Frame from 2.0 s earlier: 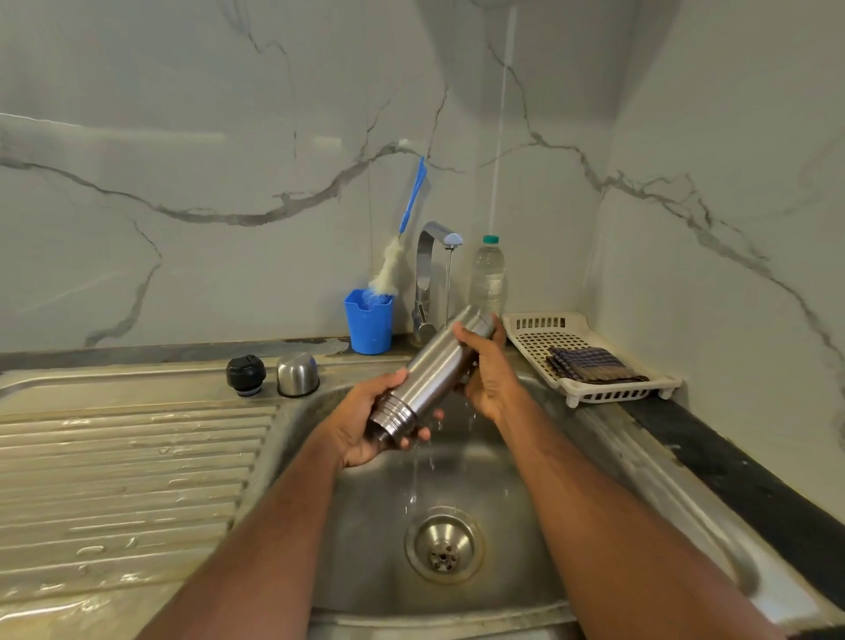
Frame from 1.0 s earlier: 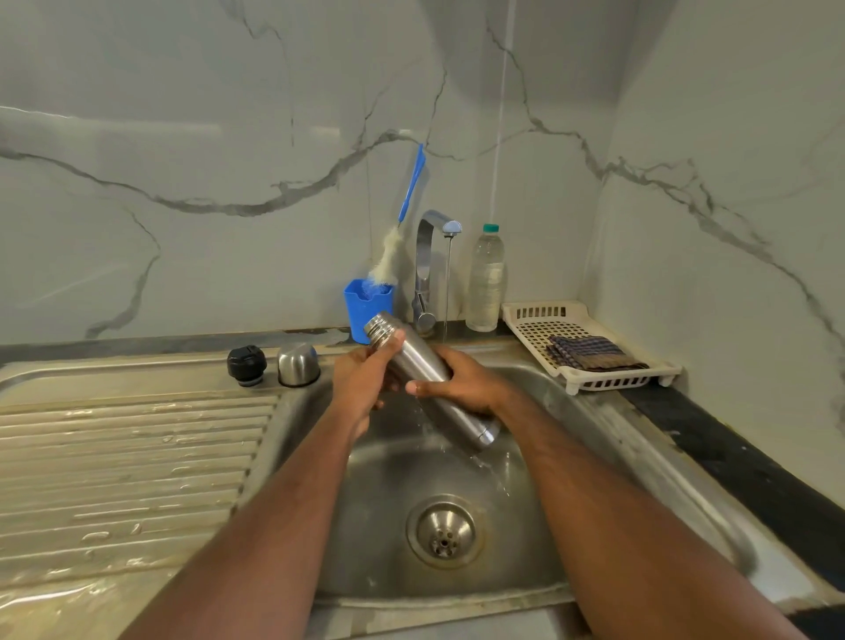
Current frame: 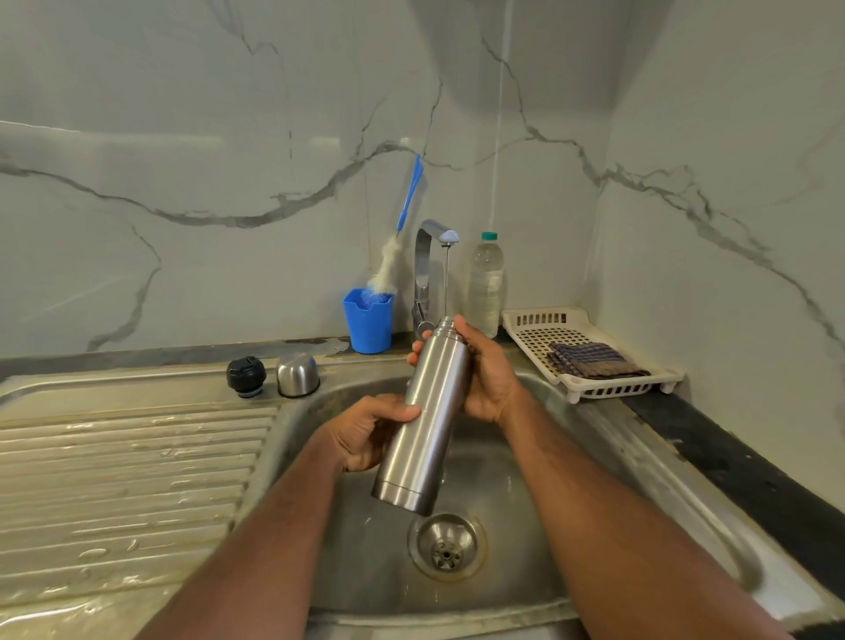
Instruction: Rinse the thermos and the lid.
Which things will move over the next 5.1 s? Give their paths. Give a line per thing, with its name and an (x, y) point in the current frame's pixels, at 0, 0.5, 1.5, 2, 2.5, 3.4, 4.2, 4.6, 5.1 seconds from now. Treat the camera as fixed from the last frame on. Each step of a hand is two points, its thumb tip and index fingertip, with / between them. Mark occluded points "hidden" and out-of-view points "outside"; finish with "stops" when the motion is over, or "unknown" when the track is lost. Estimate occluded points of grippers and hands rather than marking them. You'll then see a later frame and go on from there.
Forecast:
steel thermos body: (426, 416) (424, 411) (444, 401) (442, 419) (447, 406) (443, 391) (446, 431) (449, 453) (440, 397)
left hand: (426, 426)/(436, 417) (440, 435)/(416, 390) (430, 445)/(410, 435) (402, 430)/(404, 429) (404, 429)/(402, 431) (400, 429)/(403, 429) (402, 418)/(407, 431) (402, 421)/(405, 435) (389, 432)/(383, 435)
right hand: (447, 321)/(424, 341) (405, 361)/(438, 343) (416, 391)/(452, 358) (409, 397)/(449, 361) (418, 393)/(454, 363) (414, 390)/(451, 359) (412, 400)/(448, 375) (413, 413)/(446, 386) (441, 443)/(444, 376)

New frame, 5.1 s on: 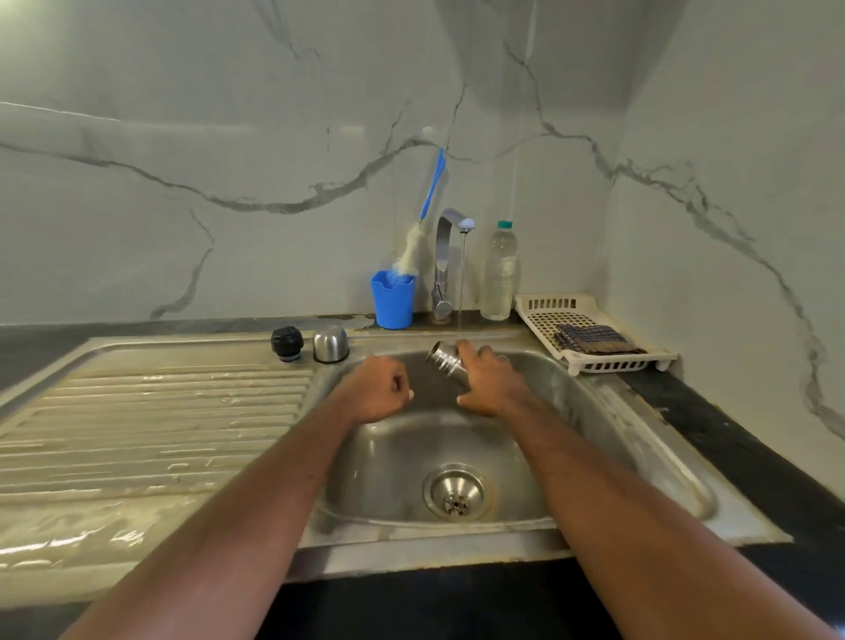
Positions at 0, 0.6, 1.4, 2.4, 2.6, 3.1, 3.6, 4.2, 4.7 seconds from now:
steel thermos body: (454, 366) (486, 332) (438, 316) (335, 342) (245, 333) outside outside outside outside
left hand: (409, 392)/(404, 394) (362, 411)/(356, 412) (335, 390)/(332, 395) (352, 295)/(339, 279) (253, 282)/(226, 262) outside (3, 393)/outside outside (247, 386)/(231, 400)
right hand: (454, 404)/(458, 348) (477, 402)/(433, 373) (454, 369)/(400, 365) (377, 384)/(307, 405) (333, 394)/(262, 405) (183, 423)/(158, 414) (160, 446)/(127, 421) (153, 431)/(124, 404) (301, 400)/(279, 379)

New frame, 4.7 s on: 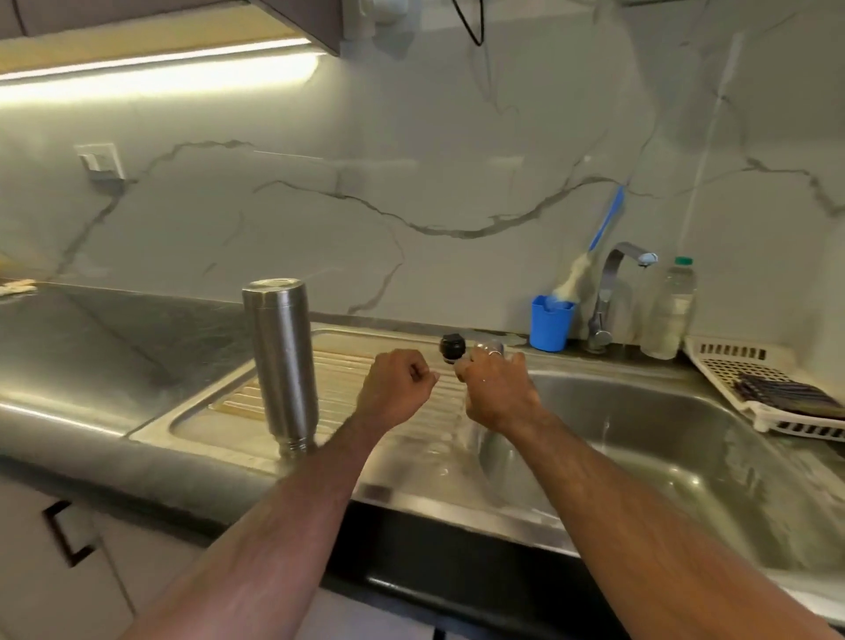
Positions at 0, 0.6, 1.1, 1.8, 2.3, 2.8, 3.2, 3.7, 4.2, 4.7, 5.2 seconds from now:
black thermos stopper: (453, 347) (448, 342) (486, 356) (622, 376) (621, 375) (625, 374) (628, 367) (617, 371) stops
left hand: (437, 374)/(427, 382) (433, 351)/(426, 357) (448, 333)/(453, 340) (623, 399)/(612, 374) (605, 369)/(620, 383) (616, 371)/(626, 382) (624, 370)/(627, 361) (622, 383)/(621, 360) (615, 370)/(626, 371) (614, 367)/(615, 368) (625, 382)/(617, 355)
right hand: (475, 394)/(458, 374) (443, 349)/(451, 330) (478, 368)/(478, 338) (612, 369)/(617, 358) (626, 361)/(608, 358) (628, 353)/(610, 357) (636, 360)/(621, 347) (629, 366)/(615, 357) (621, 360)/(606, 357) (625, 364)/(616, 356) (616, 360)/(612, 353)

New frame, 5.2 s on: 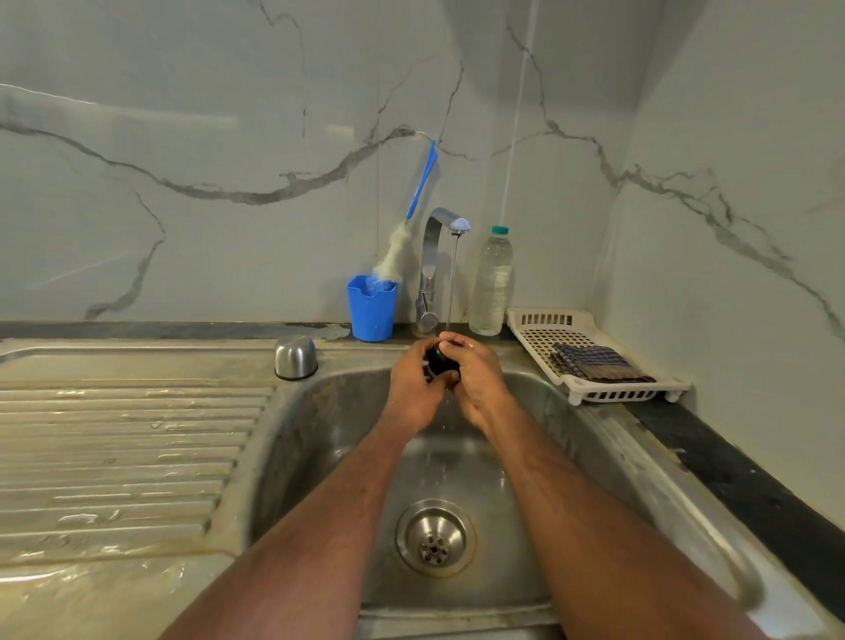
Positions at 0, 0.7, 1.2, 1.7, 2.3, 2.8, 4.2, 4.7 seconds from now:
left hand: (451, 372)/(441, 341) (446, 363)/(450, 345) (428, 340)/(449, 360) (436, 350)/(451, 361) (430, 346)/(431, 354) (449, 373)/(447, 357) (445, 374)/(442, 350) (445, 389)/(440, 369)
right hand: (440, 348)/(436, 339) (454, 345)/(439, 337) (438, 342)/(432, 333) (445, 344)/(441, 326) (457, 340)/(440, 347) (438, 341)/(435, 348) (444, 348)/(435, 350) (449, 358)/(443, 353)

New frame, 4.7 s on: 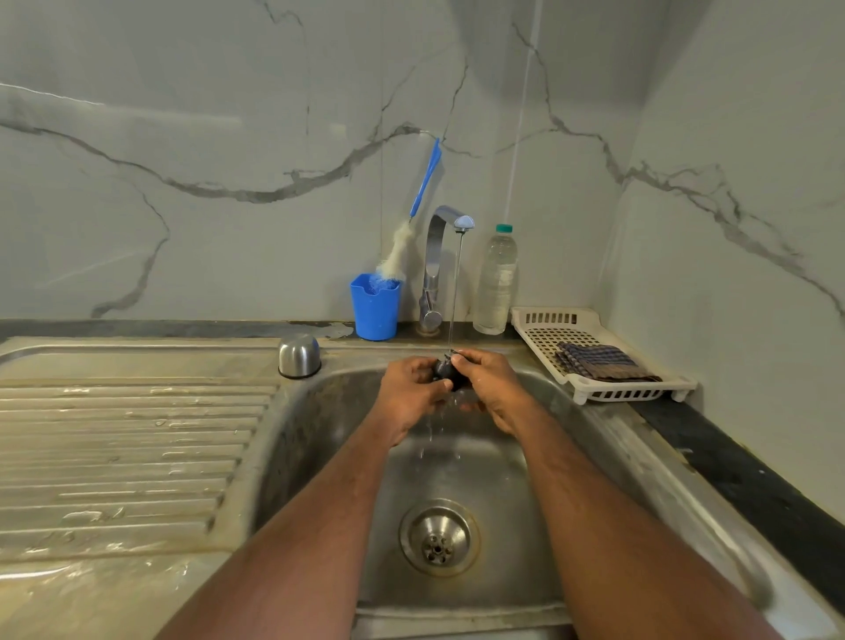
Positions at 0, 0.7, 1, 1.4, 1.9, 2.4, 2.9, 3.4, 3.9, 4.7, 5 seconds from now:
black thermos stopper: (452, 372) (456, 373) (455, 372) (449, 383) (447, 375) (446, 374) (441, 395) (385, 404) (346, 433) outside outside
left hand: (449, 388)/(444, 367) (452, 397)/(447, 375) (447, 394)/(448, 376) (427, 395)/(442, 393) (421, 398)/(436, 396) (447, 389)/(439, 354) (427, 429)/(418, 378) (342, 440)/(336, 426) (246, 483)/(233, 492) outside outside
right hand: (453, 357)/(447, 351) (458, 368)/(453, 346) (460, 371)/(452, 347) (433, 394)/(445, 358) (428, 379)/(443, 358) (467, 356)/(438, 380) (425, 402)/(438, 384) (360, 412)/(382, 397) (313, 464)/(342, 432) outside outside

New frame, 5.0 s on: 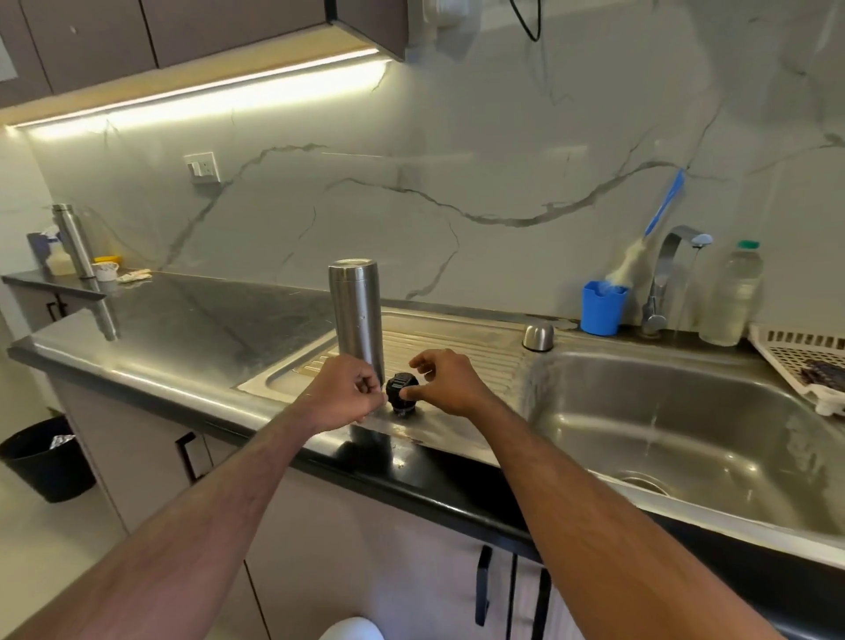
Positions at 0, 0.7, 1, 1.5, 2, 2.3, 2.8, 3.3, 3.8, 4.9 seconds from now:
steel cup lid: (537, 337) (537, 337) (538, 337) (566, 340) (662, 366) (660, 358) (661, 362) (648, 363) (663, 366) (661, 359)
left hand: (377, 399)/(374, 405) (523, 345)/(523, 351) (516, 341)/(516, 347) (530, 341)/(527, 345) (668, 382)/(652, 359) (677, 362)/(659, 348) (673, 351)/(668, 356) (659, 371)/(654, 358) (684, 385)/(674, 351) (653, 337)/(676, 356)
right hand: (401, 393)/(412, 363) (542, 363)/(539, 354) (537, 346)/(546, 323) (555, 340)/(569, 322) (661, 360)/(658, 344) (683, 343)/(664, 334) (676, 337)/(657, 337) (653, 349)/(645, 336) (669, 339)/(661, 344) (659, 337)/(656, 327)

